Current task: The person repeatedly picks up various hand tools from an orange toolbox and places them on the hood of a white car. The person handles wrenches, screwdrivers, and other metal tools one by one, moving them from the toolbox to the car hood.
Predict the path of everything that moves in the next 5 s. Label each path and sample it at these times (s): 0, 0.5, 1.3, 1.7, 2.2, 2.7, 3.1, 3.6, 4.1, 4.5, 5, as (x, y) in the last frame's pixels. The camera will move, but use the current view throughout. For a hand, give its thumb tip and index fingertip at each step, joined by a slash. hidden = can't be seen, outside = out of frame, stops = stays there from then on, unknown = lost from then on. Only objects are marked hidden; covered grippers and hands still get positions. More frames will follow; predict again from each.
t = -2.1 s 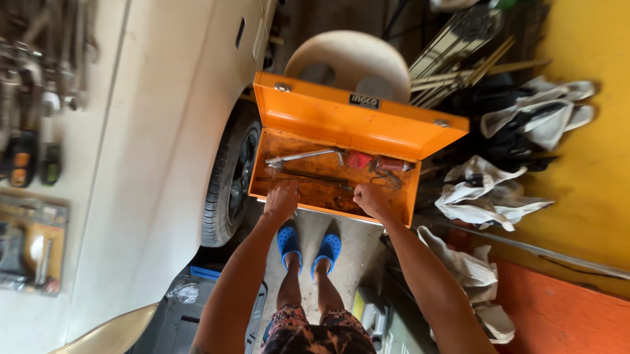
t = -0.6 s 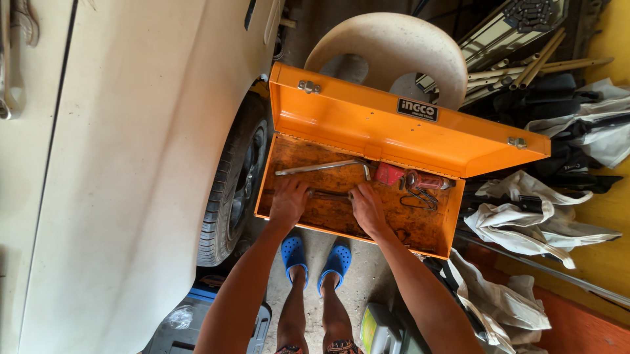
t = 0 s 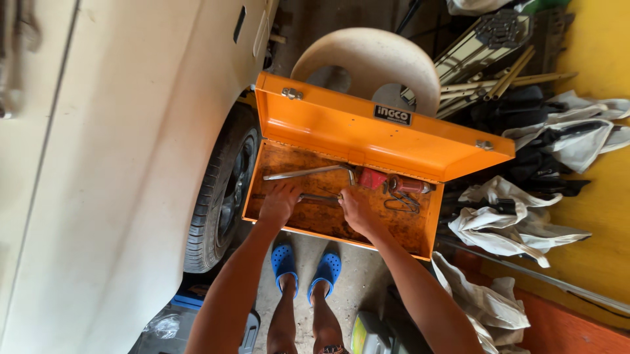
dark metal wrench: (318, 199) (293, 198) outside outside outside outside hidden hidden hidden hidden hidden
left hand: (300, 199)/(298, 192) (267, 206)/(266, 199) outside outside outside outside outside outside (316, 211)/(320, 203) (349, 226)/(348, 218) (331, 219)/(328, 213)
right hand: (339, 199)/(343, 196) (324, 209)/(328, 199) outside outside outside outside outside (109, 107)/(85, 79) (398, 230)/(398, 219) (420, 256)/(419, 243) (380, 237)/(379, 226)

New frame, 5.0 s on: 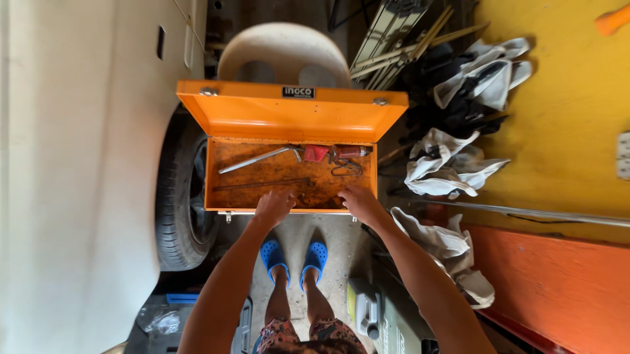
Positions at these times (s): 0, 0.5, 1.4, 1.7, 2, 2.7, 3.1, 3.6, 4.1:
handful of small metal bits: hidden hidden (289, 184) (285, 194) (290, 190) (287, 193) (186, 208) (0, 256) outside
left hand: (294, 197)/(291, 193) (295, 200)/(305, 191) (287, 183)/(291, 185) (283, 180)/(287, 188) (282, 178)/(292, 183) (278, 184)/(289, 183) (181, 185)/(191, 179) outside/(14, 233) outside
right hand: (342, 203)/(339, 195) (323, 208)/(321, 196) (313, 186)/(315, 178) (311, 188)/(309, 182) (310, 185)/(312, 179) (291, 186)/(288, 186) (189, 221)/(161, 212) outside outside

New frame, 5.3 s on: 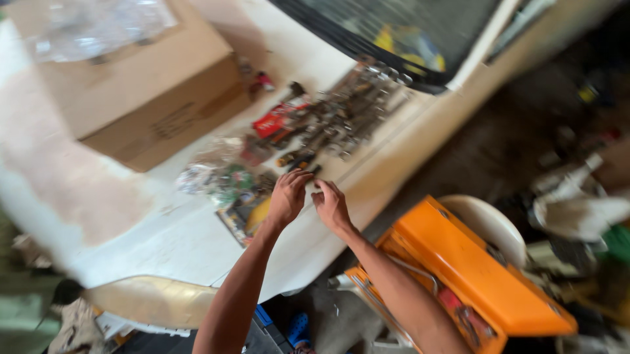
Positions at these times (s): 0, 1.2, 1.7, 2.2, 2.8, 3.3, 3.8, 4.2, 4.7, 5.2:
chrome L-shaped socket wrench: (411, 268) (411, 268) (411, 268) (411, 268) (412, 261) (406, 263) (413, 268) (424, 271) (408, 250) (331, 197)
rusty hacksaw blade: (394, 277) (394, 277) (394, 277) (395, 275) (407, 271) (390, 263) (393, 265) (401, 270) (391, 241) (315, 192)
red hex key holder: (449, 300) (449, 300) (449, 300) (449, 300) (442, 289) (438, 293) (446, 300) (458, 308) (449, 279) (396, 209)
left hand: (301, 187)/(310, 175) (398, 299)/(396, 292) (381, 278)/(386, 275) (391, 282)/(395, 277) (398, 270)/(404, 267) (390, 268)/(393, 265) (392, 268)/(395, 263) (400, 267)/(399, 263) (385, 249)/(378, 244) (318, 199)/(310, 197)
right hand: (314, 195)/(315, 181) (438, 341)/(440, 341) (410, 299)/(412, 294) (413, 297)/(414, 296) (434, 298)/(442, 290) (423, 301)/(440, 290) (429, 306)/(444, 299) (439, 310)/(454, 303) (428, 278)/(438, 272) (380, 210)/(390, 198)

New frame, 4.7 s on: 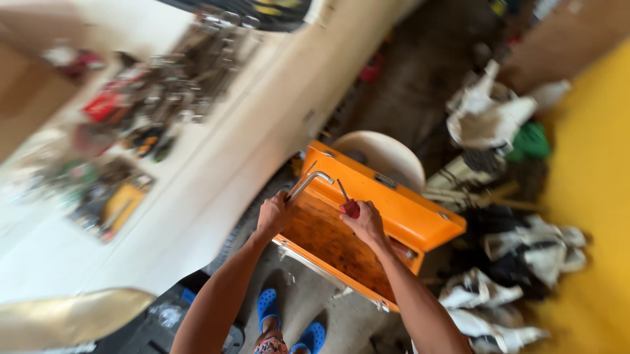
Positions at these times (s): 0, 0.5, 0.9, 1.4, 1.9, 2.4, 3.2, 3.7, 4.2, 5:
chrome L-shaped socket wrench: (298, 191) (197, 156) (130, 134) (119, 154) (129, 155) (129, 153) (114, 157) stops
rusty hacksaw blade: (291, 190) (194, 160) (133, 145) (133, 149) (133, 152) (133, 155) (124, 141) (157, 125) (133, 131) (133, 131)
red hex key holder: (350, 208) (268, 150) (200, 117) (126, 130) (120, 130) stops
left hand: (293, 201)/(288, 198) (202, 168)/(194, 169) (147, 147)/(141, 153) (127, 153)/(121, 160) (134, 154)/(130, 161) (135, 157)/(133, 156) (110, 139)/(111, 138) (122, 140)/(123, 136) (150, 118)/(153, 112) (339, 183)/(344, 180)
right hand: (341, 216)/(353, 208) (265, 160)/(276, 145) (203, 130)/(213, 114) (129, 144)/(149, 131) (123, 146)/(141, 128) (127, 146)/(141, 123) (132, 143)/(134, 144) (154, 126)/(157, 123) (173, 117)/(173, 111) (361, 199)/(362, 196)

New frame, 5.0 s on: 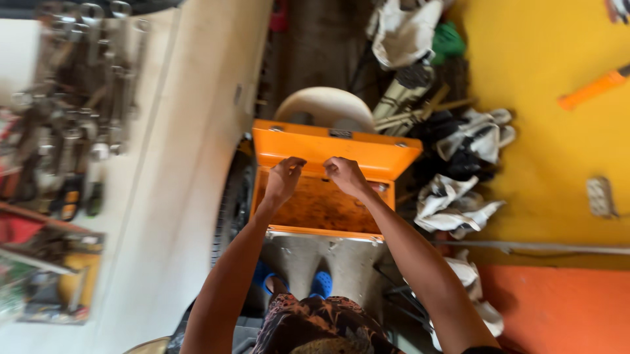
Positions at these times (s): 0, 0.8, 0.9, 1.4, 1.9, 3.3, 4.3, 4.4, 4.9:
bunch of dark wire clips: hidden (362, 194) (362, 194) (355, 198) (350, 200) (326, 191) (350, 193) (347, 197) (341, 199)
left hand: (299, 165)/(303, 160) (324, 198)/(317, 197) (323, 193)/(317, 193) (322, 187)/(318, 192) (320, 190)/(316, 196) (319, 186)/(318, 186) (344, 184)/(344, 187) stops
right hand: (327, 170)/(326, 166) (366, 205)/(366, 197) (365, 202)/(367, 192) (362, 209)/(364, 197) (356, 209)/(355, 201) (322, 190)/(326, 187) (355, 188)/(353, 187) (351, 189)/(350, 190) (367, 190)/(367, 180)

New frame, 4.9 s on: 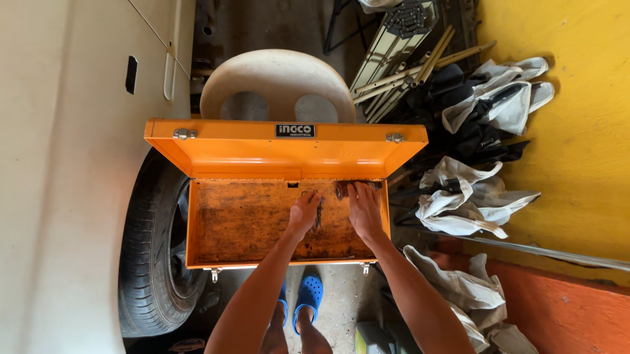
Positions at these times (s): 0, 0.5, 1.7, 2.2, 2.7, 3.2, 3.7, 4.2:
red-brown cylindrical tool: (356, 188) (349, 198) outside outside outside outside outside outside
bunch of dark wire clips: (317, 214) (313, 218) outside outside outside outside hidden hidden
left hand: (319, 194)/(323, 200) (315, 202)/(320, 199) outside outside outside outside outside outside
right hand: (354, 199)/(351, 185) (342, 211)/(344, 195) outside outside outside outside outside outside

